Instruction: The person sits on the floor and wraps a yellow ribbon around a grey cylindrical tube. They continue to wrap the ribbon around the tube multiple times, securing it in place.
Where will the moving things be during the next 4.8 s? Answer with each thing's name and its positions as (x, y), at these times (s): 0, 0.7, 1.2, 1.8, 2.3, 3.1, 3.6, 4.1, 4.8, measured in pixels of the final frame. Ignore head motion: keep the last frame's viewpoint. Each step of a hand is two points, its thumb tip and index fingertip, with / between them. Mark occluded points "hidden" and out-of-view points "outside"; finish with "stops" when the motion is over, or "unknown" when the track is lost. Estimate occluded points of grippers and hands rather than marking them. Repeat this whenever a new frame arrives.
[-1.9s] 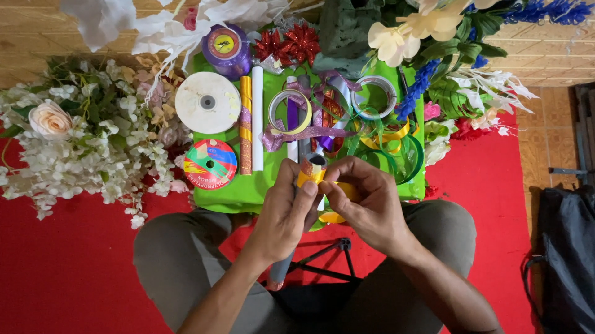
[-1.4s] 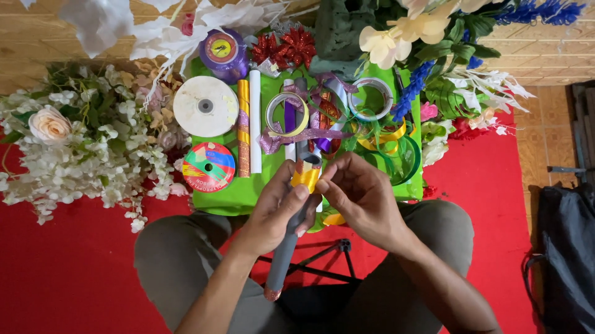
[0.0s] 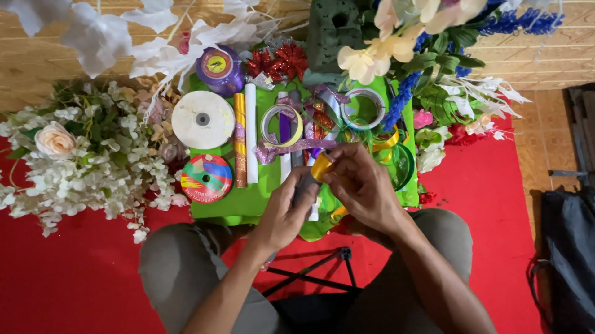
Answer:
grey tube: (299, 206) (306, 210) (300, 205) (300, 202) (305, 218) (301, 222) (302, 223) (302, 203) (302, 203)
yellow ribbon: (321, 168) (330, 171) (324, 172) (320, 174) (320, 180) (319, 185) (319, 188) (325, 173) (322, 172)
left hand: (315, 192)/(322, 178) (325, 194)/(321, 172) (317, 192)/(317, 180) (314, 189)/(316, 172) (311, 199)/(323, 183) (311, 204)/(309, 188) (304, 200)/(314, 194) (329, 205)/(310, 175) (312, 197)/(310, 180)
right hand: (325, 181)/(329, 159) (336, 183)/(339, 155) (338, 193)/(336, 185) (332, 194)/(332, 195) (332, 187)/(333, 197) (331, 191)/(333, 201) (322, 193)/(324, 189) (330, 180)/(327, 174) (331, 183)/(330, 191)

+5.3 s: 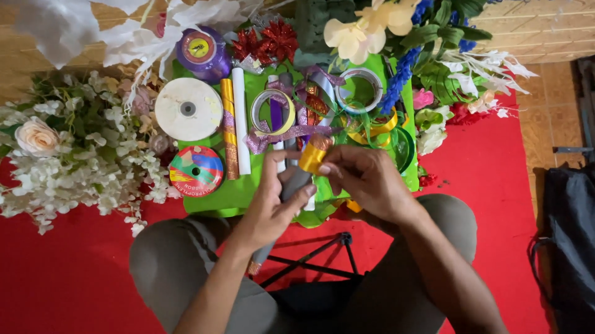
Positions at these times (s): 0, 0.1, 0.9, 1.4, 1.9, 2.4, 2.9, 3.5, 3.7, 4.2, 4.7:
grey tube: (289, 197) (287, 186) (281, 186) (285, 195) (291, 211) (292, 209) (289, 206) (270, 196) (268, 195) (265, 194) (272, 193)
yellow ribbon: (311, 159) (310, 148) (300, 160) (308, 167) (310, 181) (314, 176) (305, 163) (288, 167) (288, 168) (285, 166) (294, 166)
red glitter ribbon: (315, 102) (315, 102) (315, 102) (315, 102) (315, 102) (315, 102) (315, 102) (312, 109) (311, 112) (308, 117) (305, 103)
red glitter flower bunch: (265, 43) (265, 43) (265, 43) (265, 43) (265, 43) (265, 43) (265, 43) (265, 43) (262, 39) (247, 42) (246, 53)
left hand: (311, 190)/(301, 159) (307, 180)/(297, 149) (304, 186)/(287, 158) (302, 195)/(289, 161) (305, 209)/(298, 179) (296, 196)/(309, 186) (299, 176)/(309, 177) (286, 180)/(284, 186) (287, 183)/(281, 190) (283, 183)/(281, 188) (292, 184)/(290, 181)
right hand: (322, 169)/(322, 178) (319, 157)/(320, 167) (317, 190)/(315, 194) (328, 180)/(330, 195) (315, 185)/(323, 198) (318, 187)/(314, 173) (307, 174)/(308, 163) (286, 68)/(279, 71) (288, 70)/(282, 69) (299, 50)/(295, 61) (290, 26)/(280, 34)

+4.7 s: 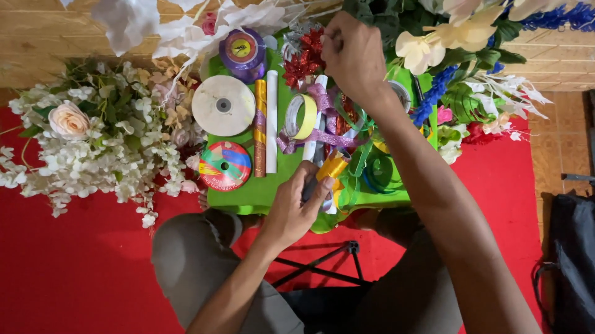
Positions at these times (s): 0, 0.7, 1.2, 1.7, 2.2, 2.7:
red glitter ribbon: (342, 109) (342, 110) (349, 108) (340, 32) (335, 39) hidden
right hand: (337, 36)/(327, 42) (338, 25)/(335, 27) (347, 3)/(321, 10) outside/(319, 29) outside/(312, 20) unknown

